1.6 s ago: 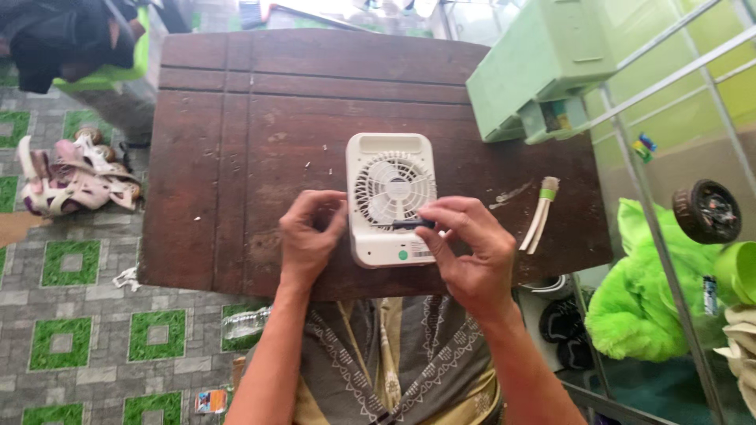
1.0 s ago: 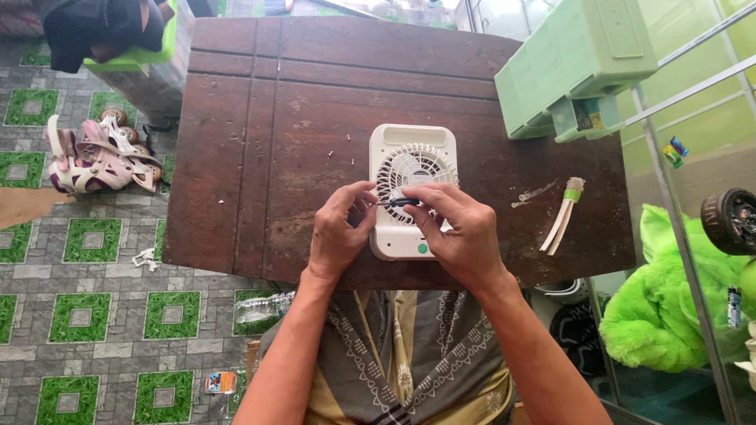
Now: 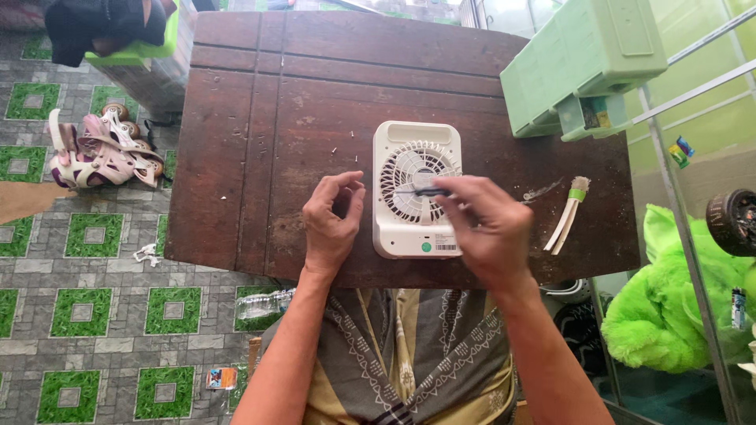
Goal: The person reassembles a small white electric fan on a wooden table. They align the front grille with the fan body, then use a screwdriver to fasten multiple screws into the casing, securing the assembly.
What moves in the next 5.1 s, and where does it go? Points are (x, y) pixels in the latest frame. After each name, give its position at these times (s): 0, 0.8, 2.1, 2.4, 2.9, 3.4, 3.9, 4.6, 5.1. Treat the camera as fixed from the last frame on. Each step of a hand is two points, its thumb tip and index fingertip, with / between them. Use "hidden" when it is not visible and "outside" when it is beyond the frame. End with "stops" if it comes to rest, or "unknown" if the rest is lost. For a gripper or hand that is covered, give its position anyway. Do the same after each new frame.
black-handled screwdriver: (426, 191) hidden hidden hidden (472, 203) (414, 189) (404, 191) (401, 190) (396, 189)
small silver screw: hidden hidden hidden hidden (378, 187) (393, 200) (390, 200) stops
left hand: (362, 191)/(358, 173) (372, 210)/(381, 180) (376, 212)/(373, 198) (369, 201)/(364, 197) (374, 187)/(372, 177) (389, 204)/(389, 194) (386, 205)/(386, 195) (381, 204)/(384, 194) (378, 203)/(382, 193)
right hand: (437, 198)/(435, 180) (433, 253)/(469, 212) (448, 252)/(461, 217) (422, 264)/(422, 237) (453, 208)/(446, 196) (412, 198)/(412, 181) (403, 199)/(404, 185) (399, 199)/(399, 186) (391, 199)/(396, 184)

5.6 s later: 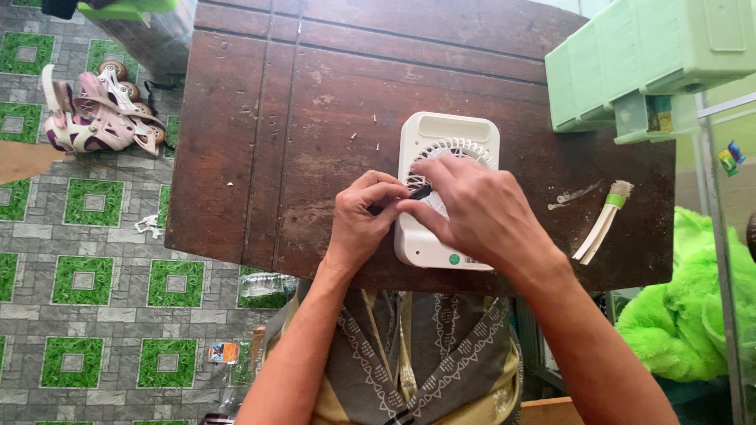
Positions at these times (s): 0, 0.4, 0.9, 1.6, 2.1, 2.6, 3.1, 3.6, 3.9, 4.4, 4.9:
right hand: (407, 208)/(427, 181) (404, 192)/(441, 194) (418, 210)/(433, 200) (417, 203)/(435, 196) (429, 215)/(422, 191) (403, 215)/(425, 192) (403, 204)/(436, 205) (406, 198)/(428, 195) (400, 203)/(430, 188) (405, 194)/(426, 189) (407, 197)/(430, 189)

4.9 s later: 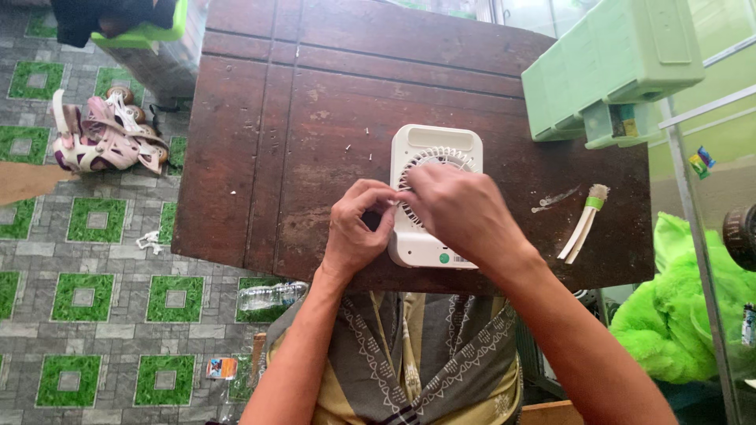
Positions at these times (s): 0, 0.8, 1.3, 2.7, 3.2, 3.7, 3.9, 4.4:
black-handled screwdriver: hidden (557, 243) (563, 224) (566, 214) (554, 211) (557, 215) (563, 219) (562, 220)
small silver screw: (370, 156) hidden hidden (514, 198) (514, 202) (515, 206) stops
left hand: (392, 205)/(394, 192) (388, 151)/(386, 149) (502, 207)/(508, 204) (498, 204)/(509, 186) (499, 207)/(509, 189) (500, 209)/(510, 191) (501, 208)/(509, 192) (502, 210)/(506, 196)
right hand: (399, 194)/(420, 186) (575, 246)/(583, 244) (581, 237)/(601, 223) (583, 225)/(599, 216) (570, 219)/(584, 207) (574, 221)/(588, 208) (578, 227)/(593, 218) (578, 228)/(594, 219)

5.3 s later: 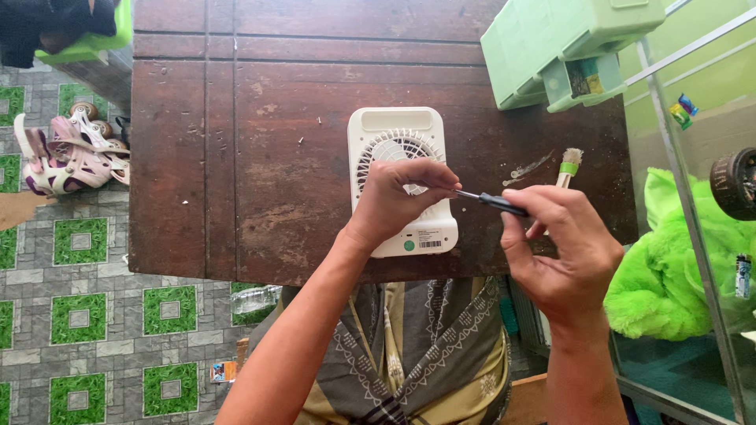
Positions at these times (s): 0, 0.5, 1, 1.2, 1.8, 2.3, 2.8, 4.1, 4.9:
black-handled screwdriver: (490, 201) (487, 206) (484, 204) (482, 204) (485, 201) (486, 197) (508, 194) (497, 199) (500, 200)
left hand: (452, 193)/(454, 180) (453, 196)/(453, 185) (452, 193)/(454, 183) (452, 195)/(454, 184) (451, 194)/(453, 184) (453, 196)/(454, 183) (441, 175)/(449, 166) (453, 191)/(456, 172) (453, 191)/(457, 177)
right hand: (505, 210)/(512, 191) (492, 211)/(513, 204) (496, 218)/(495, 195) (495, 219)/(495, 194) (487, 209)/(505, 196) (504, 217)/(488, 194) (516, 199)/(533, 184) (503, 203)/(512, 187) (507, 204)/(518, 187)

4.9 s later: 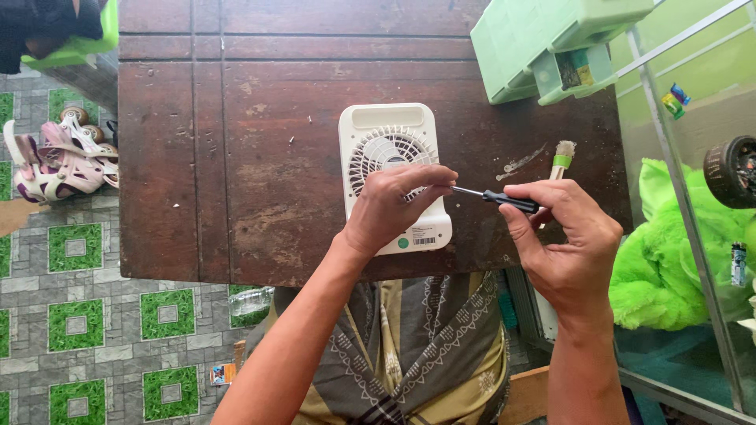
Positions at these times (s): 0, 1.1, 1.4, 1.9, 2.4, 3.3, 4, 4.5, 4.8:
black-handled screwdriver: (495, 197) (491, 195) (486, 194) (485, 192) (480, 185) (475, 183) (451, 173) (456, 176) (456, 179)
right hand: (502, 201)/(512, 184) (490, 202)/(504, 185) (497, 206)/(493, 185) (491, 197)/(496, 177) (485, 191)/(485, 170) (482, 193)/(479, 170) (461, 190)/(454, 165) (460, 186)/(458, 170) (456, 189)/(462, 172)

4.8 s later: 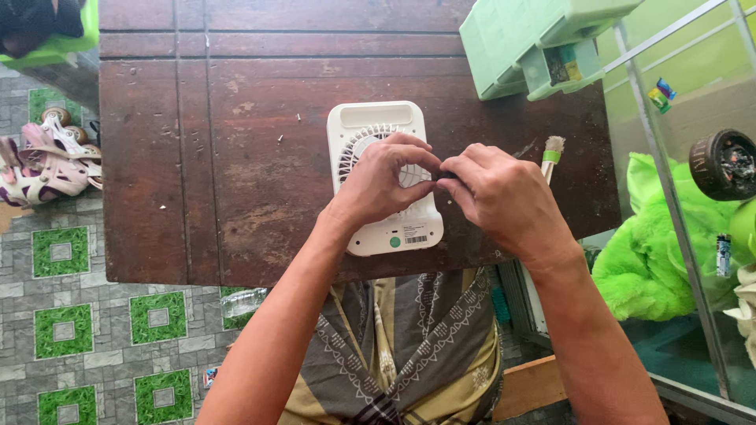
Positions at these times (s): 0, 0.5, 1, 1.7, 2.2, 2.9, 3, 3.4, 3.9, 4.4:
right hand: (443, 185)/(448, 168) (429, 184)/(459, 176) (432, 179)/(463, 165) (435, 179)/(465, 174) (446, 178)/(450, 153) (428, 172)/(467, 175) (434, 174)/(460, 158) (442, 175)/(456, 165) (436, 182)/(460, 163) (438, 179)/(455, 171)

